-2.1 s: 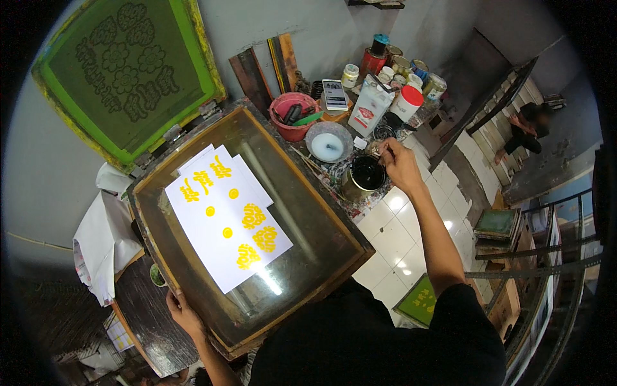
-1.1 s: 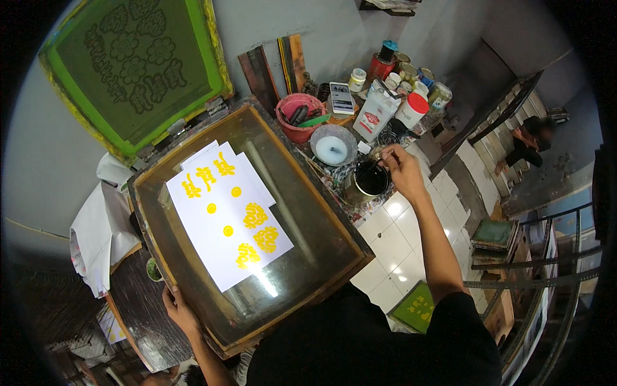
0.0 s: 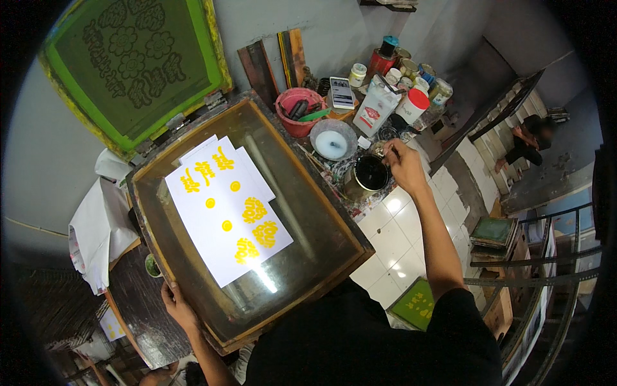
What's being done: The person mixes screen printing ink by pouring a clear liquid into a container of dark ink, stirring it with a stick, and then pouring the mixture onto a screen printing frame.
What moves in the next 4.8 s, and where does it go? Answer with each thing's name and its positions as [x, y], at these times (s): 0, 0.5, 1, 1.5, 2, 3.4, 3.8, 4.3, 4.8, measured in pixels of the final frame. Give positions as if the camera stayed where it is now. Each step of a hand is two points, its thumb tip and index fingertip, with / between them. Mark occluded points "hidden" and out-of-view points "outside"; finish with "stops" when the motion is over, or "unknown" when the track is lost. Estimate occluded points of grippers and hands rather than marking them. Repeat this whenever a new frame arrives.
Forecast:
green screen printing frame: [136, 48] [136, 48] [136, 48] [136, 48] [136, 48] [142, 50] [144, 50] [135, 54] [132, 73]

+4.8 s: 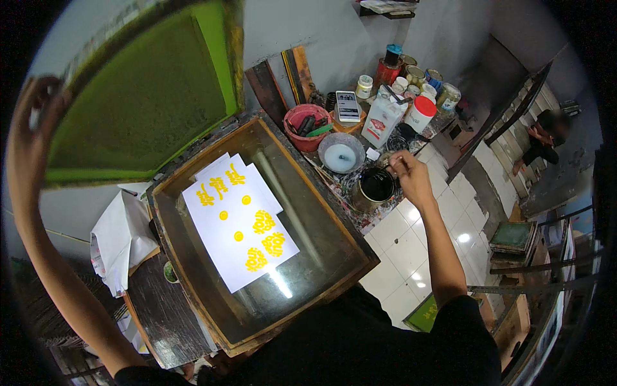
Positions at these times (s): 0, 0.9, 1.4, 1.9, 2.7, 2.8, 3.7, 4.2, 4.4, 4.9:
green screen printing frame: [145, 101] [243, 221] stops
thin stirring stick: [388, 168] [385, 168] [386, 177] [384, 171] [384, 175] [379, 176] [378, 173] [375, 174] [377, 174] [395, 169]
left hand: [55, 109]/[49, 90] [277, 310]/[270, 279] [279, 306]/[266, 280] [254, 315]/[225, 307] [223, 331]/[205, 325] [224, 331]/[206, 325] unknown
right hand: [394, 164]/[392, 164] [390, 161]/[388, 162] [392, 160]/[390, 160] [386, 163]/[385, 162] [391, 175]/[387, 171] [389, 176]/[386, 172] [379, 167]/[377, 166] [378, 163]/[377, 163] [380, 165]/[378, 164] [405, 162]/[402, 157]

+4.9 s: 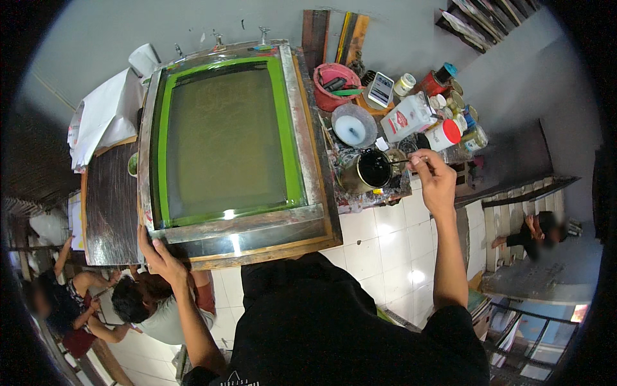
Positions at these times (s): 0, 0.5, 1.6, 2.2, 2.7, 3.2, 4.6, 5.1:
thin stirring stick: [402, 161] [425, 162] [362, 189] [366, 185] [364, 190] [358, 191] [367, 195] [363, 195]
small pink and yellow card: [377, 191] [377, 191] [377, 191] [377, 191] [377, 188] [401, 189] [384, 168] [391, 171]
left hand: [154, 240]/[142, 228] [157, 236]/[143, 223] [363, 193]/[369, 203] [361, 195]/[365, 206] [360, 203]/[362, 212] [356, 200]/[357, 209] [365, 211]/[362, 222] [361, 210]/[356, 219]
right hand: [415, 160]/[414, 155] [445, 167]/[445, 161] [383, 213]/[390, 202] [376, 195]/[382, 191] [373, 191]/[379, 189] [397, 194]/[397, 193] [384, 177]/[383, 171] [392, 170]/[394, 169]

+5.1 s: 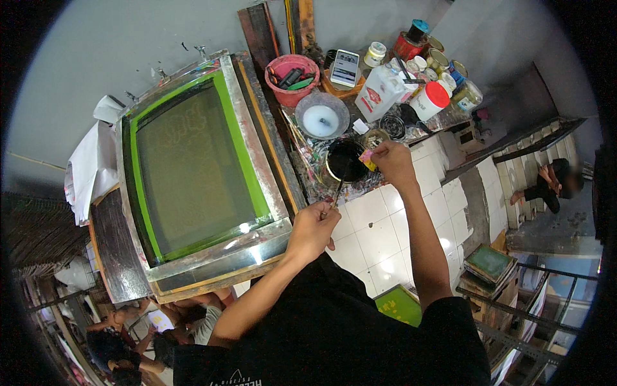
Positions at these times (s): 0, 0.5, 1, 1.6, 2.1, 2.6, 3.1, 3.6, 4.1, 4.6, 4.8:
small pink and yellow card: [368, 159] [371, 155] [352, 173] [370, 159] [344, 187] [364, 160] [341, 191] [359, 167] [367, 162] [351, 168] [360, 163]
right hand: [373, 155]/[376, 153] [379, 156]/[379, 151] [365, 184]/[359, 175] [375, 154]/[378, 153] [358, 194]/[352, 187] [373, 160]/[373, 157] [357, 195]/[354, 187] [369, 166]/[369, 160] [376, 164]/[376, 159] [364, 178]/[360, 170] [370, 163]/[369, 158]

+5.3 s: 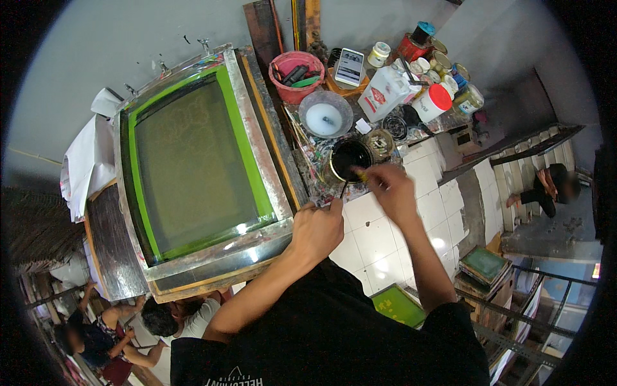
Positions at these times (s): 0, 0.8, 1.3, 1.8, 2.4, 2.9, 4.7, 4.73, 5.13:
small pink and yellow card: [358, 172] [378, 159] [354, 170] [376, 158] [374, 160] [358, 162] [371, 161] [370, 160] [352, 167]
left hand: [337, 215]/[334, 211] [336, 219]/[333, 217] [338, 221]/[335, 225] [335, 220]/[332, 223] [330, 222]/[331, 222] [333, 222]/[332, 226] [331, 207]/[328, 216] stops
right hand: [368, 184]/[368, 174] [383, 156]/[384, 156] [366, 181]/[362, 173] [379, 160]/[382, 156] [381, 154]/[382, 151] [367, 169]/[366, 162] [373, 162]/[378, 160] [373, 162]/[378, 159] [358, 180]/[360, 174]

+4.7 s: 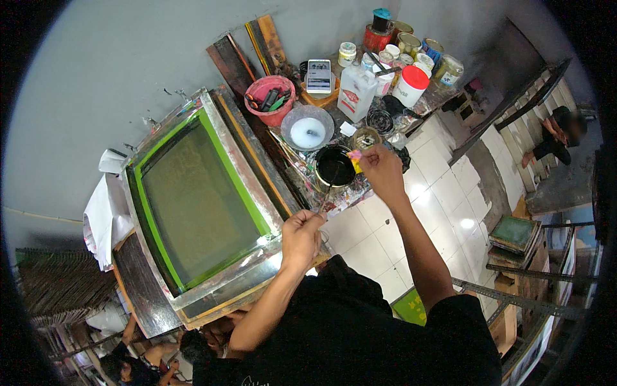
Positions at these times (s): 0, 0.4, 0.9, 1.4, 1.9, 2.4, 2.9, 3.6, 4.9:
thin stirring stick: [324, 202] [325, 202] [327, 198] [333, 200] [330, 211] [332, 208] [328, 218] [327, 219] [330, 212]
small pink and yellow card: [355, 160] [337, 171] [335, 190] [346, 179] [335, 187] [357, 170] [335, 190] [330, 194] [334, 186]
left hand: [323, 213]/[322, 222] [324, 216]/[321, 222] [323, 210]/[322, 217] [332, 210]/[336, 215] [326, 226]/[336, 233] [328, 219]/[341, 227] [322, 231]/[335, 238] [321, 222]/[334, 227] [330, 228]/[335, 235]
right hand: [358, 161]/[363, 157] [347, 183]/[347, 176] [341, 203]/[339, 193] [359, 186]/[356, 178] [342, 199]/[345, 194] [361, 164]/[367, 166] [343, 198]/[346, 195] [342, 202]/[343, 199] [344, 193]/[343, 189]

